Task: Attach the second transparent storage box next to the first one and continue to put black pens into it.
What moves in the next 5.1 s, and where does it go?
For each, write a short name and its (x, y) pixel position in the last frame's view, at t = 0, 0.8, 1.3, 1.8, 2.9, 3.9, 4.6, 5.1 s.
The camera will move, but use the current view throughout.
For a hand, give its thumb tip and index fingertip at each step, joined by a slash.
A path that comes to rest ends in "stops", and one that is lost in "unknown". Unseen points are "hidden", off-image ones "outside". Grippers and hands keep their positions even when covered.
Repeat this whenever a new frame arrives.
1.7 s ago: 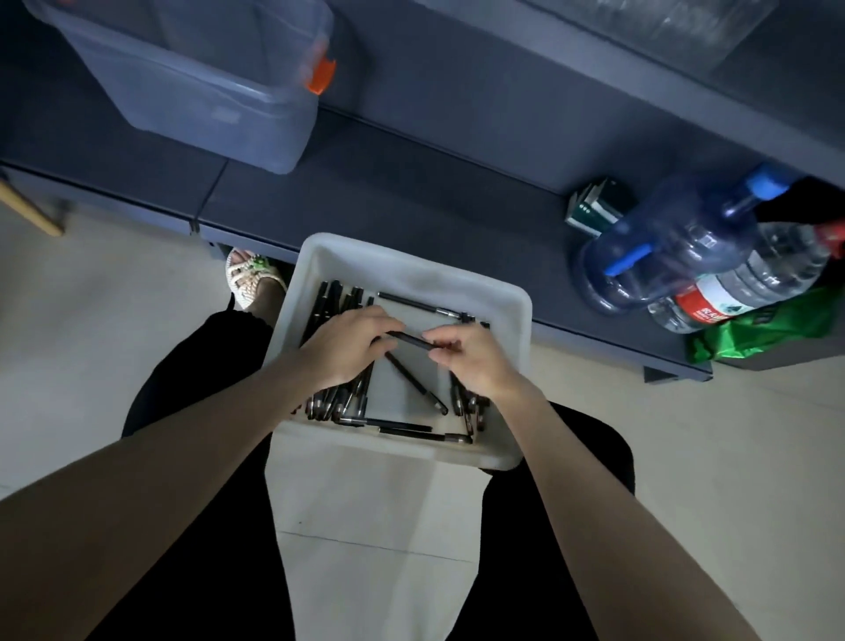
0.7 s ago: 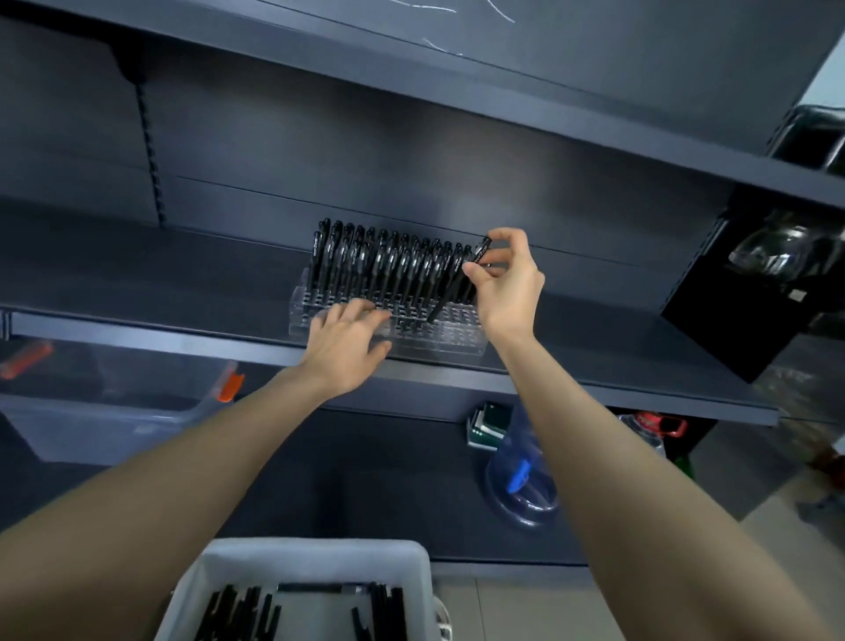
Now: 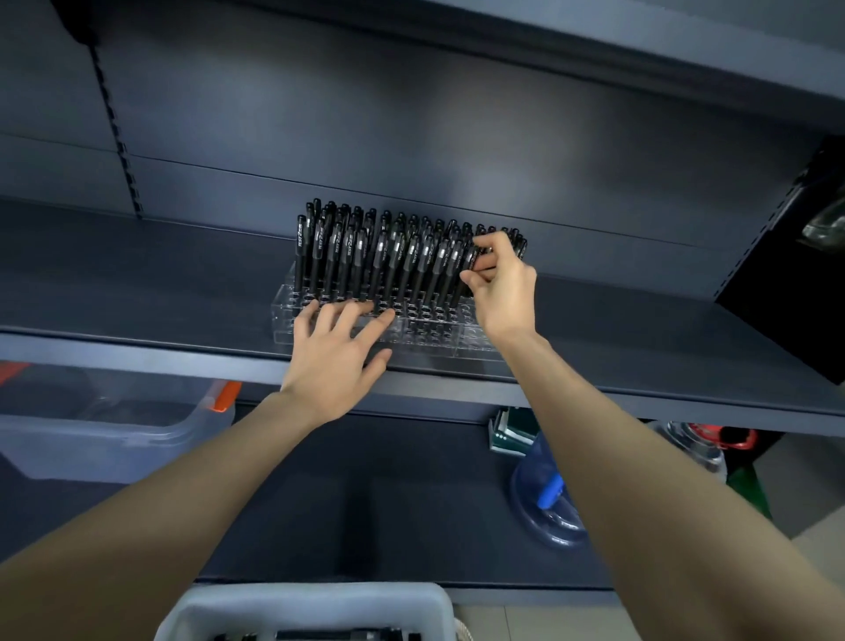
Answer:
black gel pen: outside outside outside outside (471, 383) (487, 272) hidden hidden
left hand: (383, 349)/(379, 320) (308, 521)/(304, 466) outside outside (429, 443)/(415, 426) (406, 348)/(398, 328) (379, 402)/(371, 364) outside
right hand: (472, 273)/(472, 244) (411, 466)/(428, 427) outside outside (503, 363)/(535, 337) (505, 280)/(490, 245) (465, 360)/(474, 327) outside

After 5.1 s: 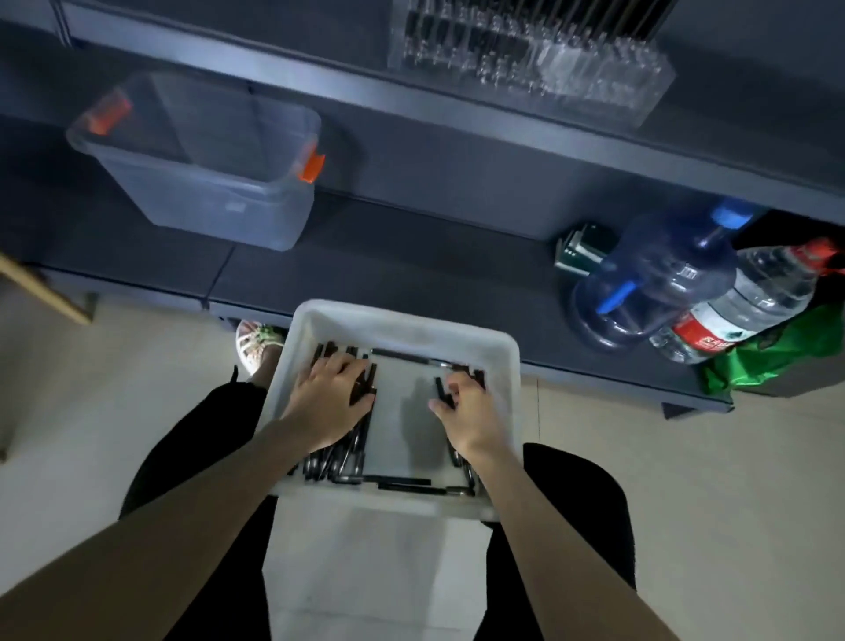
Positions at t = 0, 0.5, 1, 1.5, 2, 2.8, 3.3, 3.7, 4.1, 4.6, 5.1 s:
black gel pen: hidden (439, 425) (414, 395) (483, 252) (672, 21) outside outside hidden hidden hidden hidden
black gel pen: hidden (417, 422) (417, 422) (417, 422) (417, 422) (417, 422) (417, 422) (417, 422) (417, 422) (411, 417) (423, 361)
left hand: (372, 385)/(366, 349) (363, 423)/(352, 383) (382, 382)/(386, 349) (434, 246)/(439, 240) (599, 95)/(590, 76) (552, 62)/(538, 62) (550, 65)/(536, 64) (565, 38)/(547, 17) (425, 276)/(419, 240) (362, 425)/(356, 390) (390, 365)/(398, 332)
right hand: (432, 399)/(441, 382) (437, 433)/(447, 417) (413, 398)/(408, 386) (516, 255)/(532, 235) outside outside outside outside (499, 278)/(511, 249) (415, 437)/(430, 428) (439, 369)/(439, 360)

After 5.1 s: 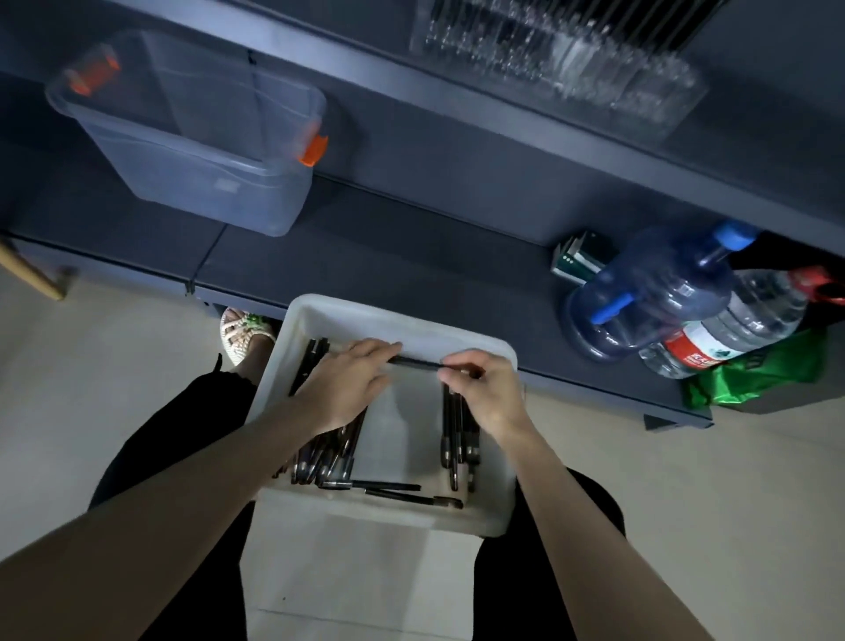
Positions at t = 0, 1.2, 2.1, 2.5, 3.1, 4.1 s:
black gel pen: (425, 365) outside outside hidden hidden hidden
black gel pen: hidden hidden hidden hidden (439, 429) (579, 240)
left hand: (390, 366)/(400, 331) (585, 85)/(595, 36) (597, 79)/(613, 14) (423, 300)/(425, 259) (359, 425)/(355, 384) (502, 260)/(502, 266)
right hand: (440, 373)/(441, 365) outside (730, 36)/outside (500, 311)/(512, 287) (432, 434)/(447, 422) (615, 247)/(653, 210)

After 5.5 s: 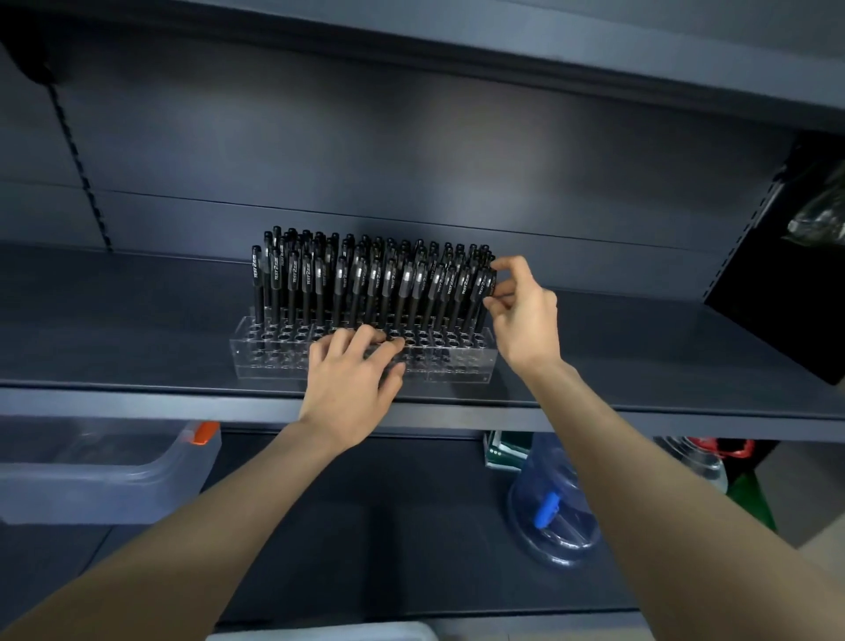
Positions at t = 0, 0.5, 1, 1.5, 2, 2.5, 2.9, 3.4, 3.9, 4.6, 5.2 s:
black gel pen: outside outside outside outside outside (211, 395) (230, 255) (219, 283) (225, 291) hidden hidden
left hand: (396, 365)/(391, 356) (388, 365)/(386, 331) outside outside outside (212, 453)/(224, 418) (233, 367)/(222, 316) (237, 352)/(240, 324) (235, 359)/(237, 322) outside outside
right hand: (502, 302)/(495, 267) (495, 313)/(501, 269) outside/(355, 617) outside outside (242, 357)/(247, 315) (253, 232)/(269, 206) (240, 269)/(247, 244) (241, 280)/(243, 248) outside outside

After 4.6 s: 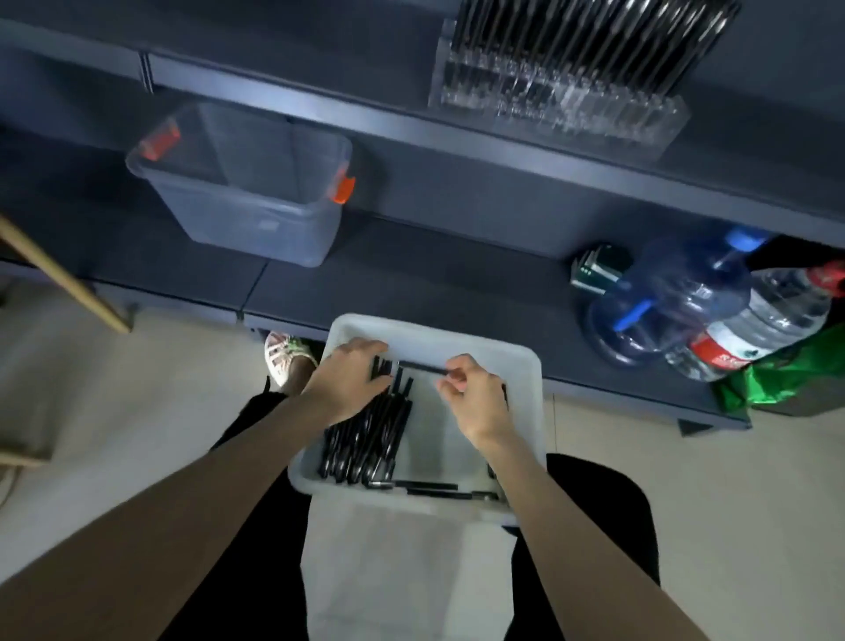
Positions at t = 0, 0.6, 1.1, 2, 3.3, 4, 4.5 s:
black gel pen: (412, 485) (409, 491) (447, 379) (518, 106) outside hidden hidden
left hand: (390, 371)/(387, 338) (392, 451)/(385, 417) (404, 382)/(409, 377) (449, 96)/(448, 58) (441, 85)/(445, 42) (393, 391)/(391, 359) (392, 458)/(387, 426)
right hand: (437, 379)/(445, 367) (427, 500)/(432, 489) (472, 378)/(469, 375) (503, 114)/(523, 75) outside (447, 405)/(457, 386) (431, 502)/(433, 491)

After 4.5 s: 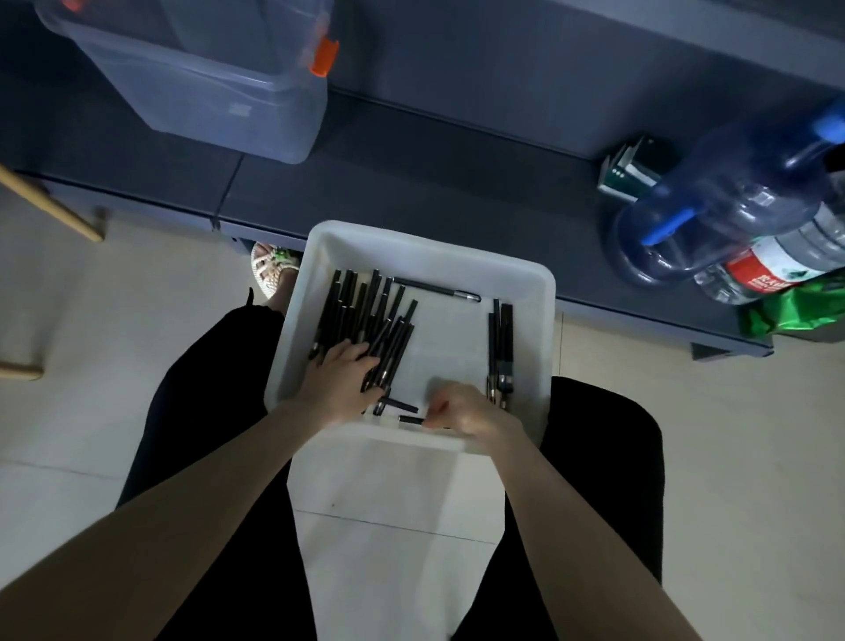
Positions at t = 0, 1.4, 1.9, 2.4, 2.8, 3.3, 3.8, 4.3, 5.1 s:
black gel pen: (437, 423) outside outside outside outside outside hidden hidden hidden
left hand: (382, 381)/(378, 347) outside outside outside outside outside (360, 95)/(350, 35) (325, 351)/(293, 302) (320, 346)/(297, 303)
right hand: (424, 425)/(428, 413) outside outside outside outside outside (469, 36)/outside (369, 370)/(385, 345) (398, 343)/(402, 324)

